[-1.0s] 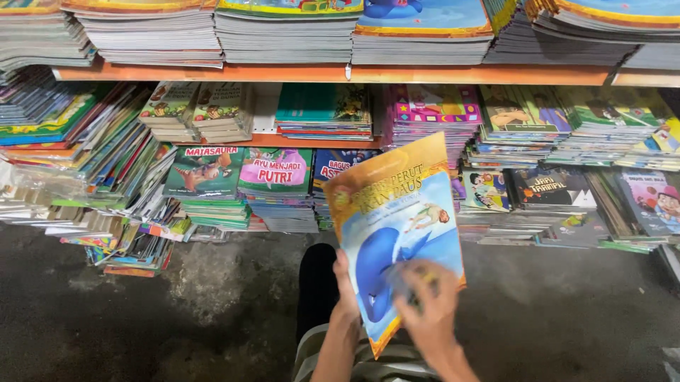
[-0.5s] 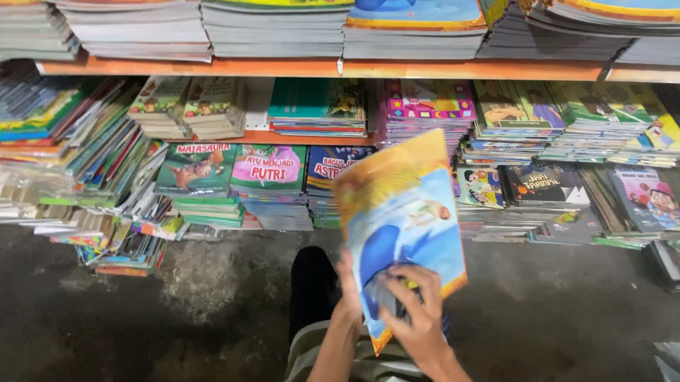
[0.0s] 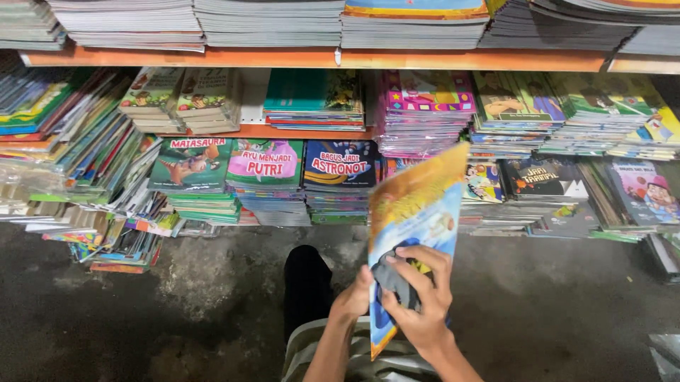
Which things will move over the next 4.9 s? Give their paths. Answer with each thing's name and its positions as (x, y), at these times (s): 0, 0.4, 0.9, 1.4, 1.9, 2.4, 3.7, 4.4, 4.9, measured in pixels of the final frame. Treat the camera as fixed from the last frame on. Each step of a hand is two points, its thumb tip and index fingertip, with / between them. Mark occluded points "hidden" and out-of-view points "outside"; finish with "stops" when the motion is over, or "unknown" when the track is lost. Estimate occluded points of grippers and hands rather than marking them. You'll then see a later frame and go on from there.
children's book with blue whale cover: (414, 233) (422, 259) (417, 215) (416, 227) (412, 224) (407, 226) (433, 228) (415, 233) (417, 231)
grey cleaning cloth: (398, 281) (438, 243) (440, 225) (439, 232) (446, 210) (442, 212) (444, 249) (472, 197) (462, 197)
left hand: (365, 267)/(396, 271) (413, 296)/(424, 237) (397, 229)/(409, 207) (400, 244)/(417, 229) (398, 243)/(406, 218) (391, 243)/(401, 222) (392, 265)/(390, 220) (379, 254)/(398, 232) (375, 256)/(399, 229)
right hand: (387, 279)/(393, 261) (424, 242)/(441, 221) (423, 223)/(437, 208) (418, 236)/(424, 221) (433, 211)/(435, 202) (424, 214)/(425, 203) (427, 253)/(432, 237) (460, 194)/(468, 186) (449, 199)/(453, 197)

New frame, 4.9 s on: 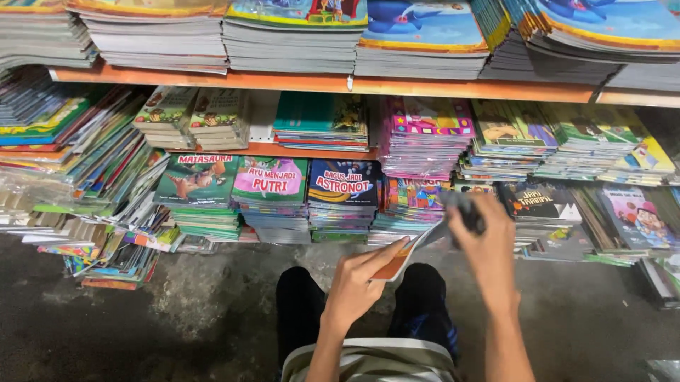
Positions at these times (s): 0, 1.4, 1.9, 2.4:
children's book with blue whale cover: (420, 242) (395, 216) (439, 235) (414, 223)
grey cleaning cloth: (462, 210) (503, 239) (485, 241) (463, 236)
left hand: (378, 267)/(402, 240) (333, 246)/(336, 252) (351, 286)/(362, 256) (372, 241)/(358, 256)
right hand: (450, 212)/(454, 210) (518, 220)/(513, 201) (500, 224)/(503, 219) (471, 220)/(468, 218)

